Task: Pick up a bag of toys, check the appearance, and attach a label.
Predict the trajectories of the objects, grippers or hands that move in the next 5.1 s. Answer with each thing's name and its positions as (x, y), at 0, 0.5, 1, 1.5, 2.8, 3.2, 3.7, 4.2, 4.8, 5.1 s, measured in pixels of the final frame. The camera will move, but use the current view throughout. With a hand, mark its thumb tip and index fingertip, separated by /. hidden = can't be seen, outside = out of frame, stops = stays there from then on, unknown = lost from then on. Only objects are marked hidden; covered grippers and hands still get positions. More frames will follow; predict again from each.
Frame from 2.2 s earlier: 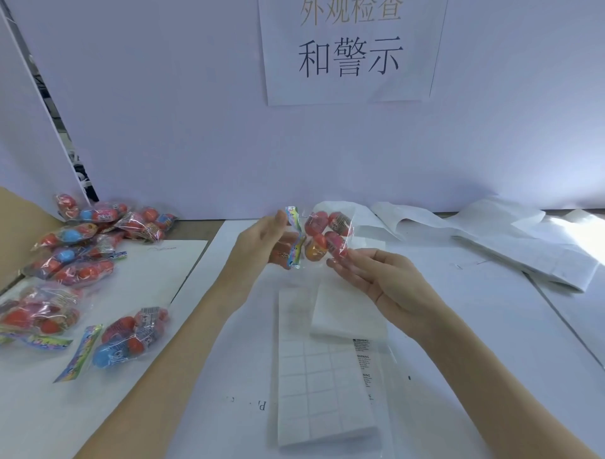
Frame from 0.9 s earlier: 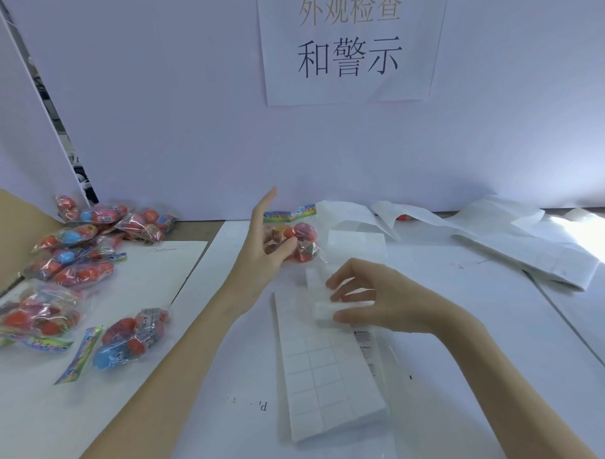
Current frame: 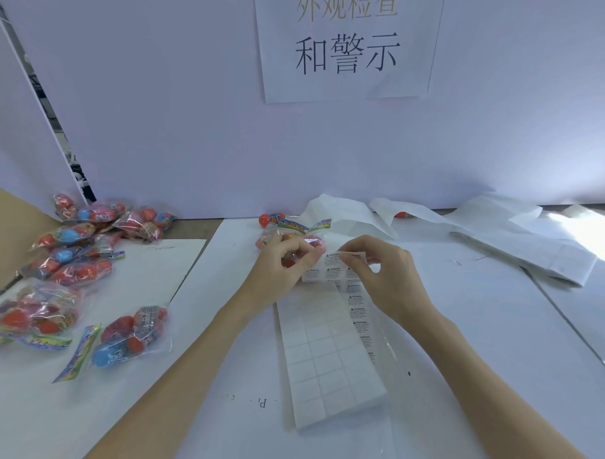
clear bag of toy eggs: (304, 244) (303, 246) (303, 246) (300, 247) (311, 244) (315, 235) (376, 204) hidden hidden hidden
clear bag of toy eggs: (268, 241) (268, 241) (268, 241) (268, 241) (268, 241) (268, 241) (268, 241) (279, 246) (288, 244) (313, 260)
white label sheet strip: (333, 269) (330, 273) (328, 274) (335, 300) stops
small white warning label: hidden hidden hidden (362, 239) (327, 259) (329, 249) hidden hidden hidden hidden
left hand: (318, 251)/(316, 263) (316, 247)/(306, 270) (315, 246)/(307, 270) (283, 222)/(315, 232) (320, 251)/(328, 230) (318, 242)/(324, 222) (261, 214)/(266, 205) (294, 264)/(287, 229) (323, 237)/(313, 226) (317, 235)/(306, 232)
right hand: (344, 255)/(341, 256) (344, 263)/(333, 260) (337, 263)/(329, 259) (362, 240)/(358, 234) (333, 257)/(342, 233) (347, 240)/(328, 259) (400, 208)/(373, 239) (410, 217)/(390, 188) (336, 243)/(337, 213) (336, 246)/(329, 255)

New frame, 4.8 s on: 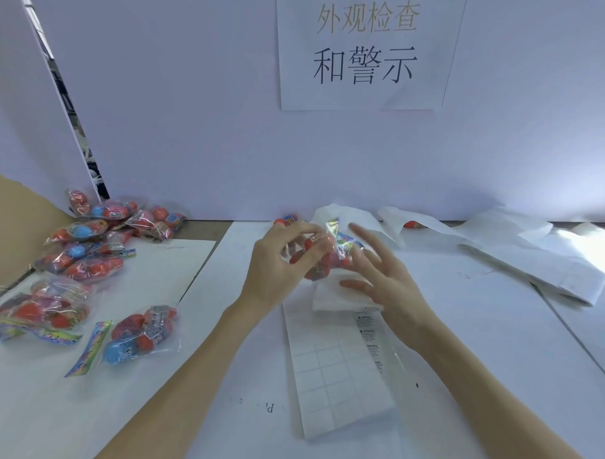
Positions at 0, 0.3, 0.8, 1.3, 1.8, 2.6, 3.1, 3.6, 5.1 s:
clear bag of toy eggs: (320, 254) (336, 270) (340, 278) (337, 261) (334, 273) (337, 281) (324, 274) (319, 270) (323, 231)
white label sheet strip: (340, 294) (340, 294) (340, 294) (340, 294) (340, 294) (340, 294) (340, 294) (340, 294) (348, 273)
left hand: (336, 245)/(327, 233) (330, 243)/(318, 239) (320, 250)/(325, 256) (307, 249)/(320, 237) (309, 241)/(315, 247) (316, 243)/(307, 251) (298, 234)/(295, 247) (294, 234)/(290, 248) (324, 244)/(336, 241)
right hand: (349, 251)/(350, 222) (347, 254)/(340, 262) (355, 248)/(353, 280) (351, 255)/(350, 253) (351, 255)/(343, 260) (354, 250)/(335, 274) (334, 274)/(332, 280) (330, 300)/(332, 271) (348, 263)/(347, 267)

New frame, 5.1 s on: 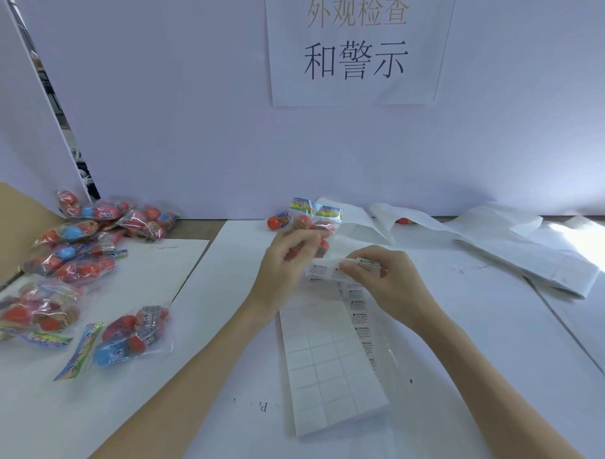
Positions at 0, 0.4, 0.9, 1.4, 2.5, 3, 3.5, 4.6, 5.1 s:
clear bag of toy eggs: (313, 228) (309, 230) (316, 237) (315, 238) (311, 233) (323, 236) (322, 235) (332, 236) (332, 235)
white label sheet strip: (338, 270) (334, 266) (332, 277) (331, 277) (335, 297) stops
left hand: (317, 241)/(329, 238) (322, 255)/(318, 255) (325, 257)/(320, 264) (324, 257)/(321, 264) (311, 250)/(321, 228) (330, 255)/(335, 235) (332, 254)/(336, 233) (337, 246)/(343, 228) (320, 239)/(340, 229)
right hand: (341, 260)/(340, 264) (355, 252)/(348, 248) (344, 265)/(344, 260) (343, 265)/(344, 260) (354, 253)/(351, 236) (348, 254)/(351, 234) (347, 253)/(352, 233) (344, 244)/(337, 253) (345, 244)/(336, 253)

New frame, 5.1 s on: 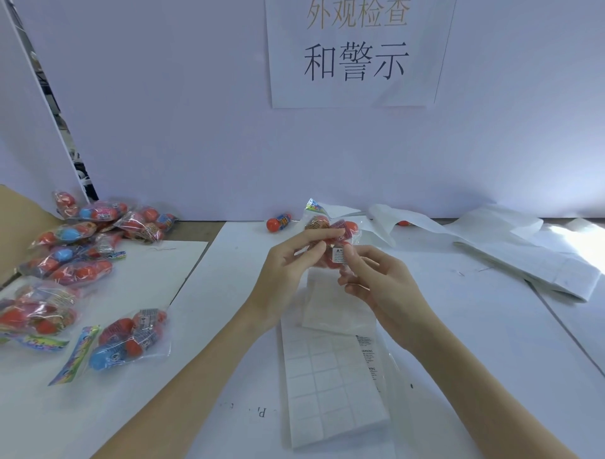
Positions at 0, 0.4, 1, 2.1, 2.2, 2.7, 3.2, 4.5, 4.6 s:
clear bag of toy eggs: (332, 238) (343, 248) hidden hidden hidden hidden hidden hidden hidden
clear bag of toy eggs: (152, 221) (152, 221) (152, 221) (248, 217) (295, 228) (339, 272) (339, 274) (331, 254) (337, 234)
small white warning label: (338, 255) (352, 248) hidden hidden hidden hidden hidden hidden hidden
left hand: (320, 242)/(340, 231) (326, 242)/(332, 212) (200, 237)/(173, 218) (256, 227)/(258, 213) (305, 241)/(309, 222) (320, 241)/(319, 231) (317, 243)/(323, 246) (315, 232)/(310, 227) (318, 232)/(312, 223)
right hand: (345, 247)/(335, 256) (361, 238)/(346, 260) (386, 231)/(352, 226) (360, 251)/(337, 249) (367, 238)/(338, 248) (349, 246)/(338, 254) (355, 245)/(349, 254) (367, 231)/(343, 238) (365, 232)/(347, 246)

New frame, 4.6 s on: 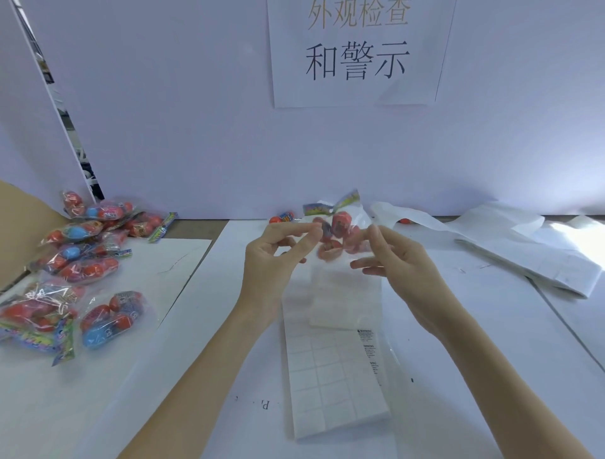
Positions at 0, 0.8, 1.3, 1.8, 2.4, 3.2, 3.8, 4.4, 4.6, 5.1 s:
clear bag of toy eggs: (337, 230) (320, 264) (327, 282) (340, 255) (344, 260) (339, 267) (344, 246) (336, 239) (313, 237) (329, 248)
left hand: (320, 229)/(314, 220) (303, 225)/(307, 242) (277, 212)/(299, 222) (315, 231)/(320, 234) (316, 241)/(322, 248) (320, 236)/(328, 248) (328, 251)/(337, 227) (352, 254)/(338, 218) (319, 236)/(309, 221) (275, 221)/(282, 226)
right hand: (365, 229)/(348, 243) (353, 249)/(337, 250) (342, 269)/(338, 271) (368, 242)/(362, 266) (372, 236)/(356, 251) (358, 242)/(342, 252) (359, 250)/(347, 242) (366, 231)/(343, 235) (358, 236)/(343, 229) (346, 257)/(341, 244)

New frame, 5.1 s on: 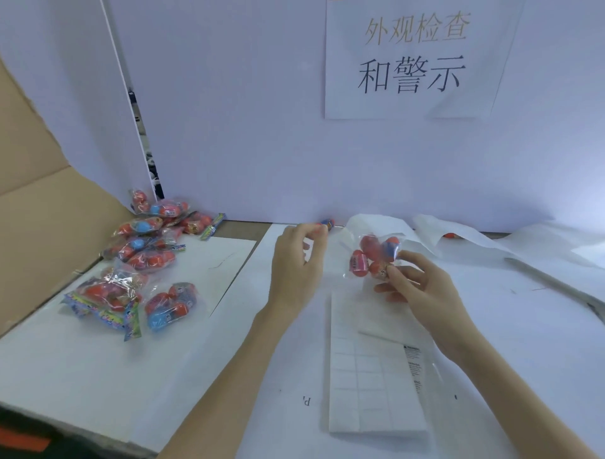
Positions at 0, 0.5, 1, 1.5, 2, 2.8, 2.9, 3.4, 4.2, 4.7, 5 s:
clear bag of toy eggs: (374, 256) (325, 242) (354, 249) (336, 236) (356, 250) (361, 253) (363, 252) (355, 247) (364, 253) (357, 251) (370, 252)
white label sheet strip: (389, 316) (386, 308) (390, 283) (375, 276) (381, 284) (377, 289) (377, 286) (386, 277) (388, 319) stops
small white warning label: hidden hidden hidden hidden hidden hidden hidden (419, 241) (376, 268) (372, 264) hidden
left hand: (322, 227)/(329, 233) (321, 245)/(326, 217) (367, 272)/(365, 279) (349, 248)/(352, 261) (362, 259)/(363, 278) (358, 253)/(356, 282) (359, 257)/(355, 280) (354, 251)/(365, 262) (356, 256)/(368, 239) (361, 261)/(364, 238) (374, 262)/(375, 238)
right hand: (389, 267)/(385, 254) (363, 334)/(363, 279) (387, 263)/(381, 260) (389, 273)/(382, 263) (378, 274)/(373, 259) (381, 277)/(378, 271) (378, 275)/(377, 267) (425, 245)/(428, 246) (385, 266)/(389, 252) (383, 270)/(387, 258) (383, 258)/(381, 269)

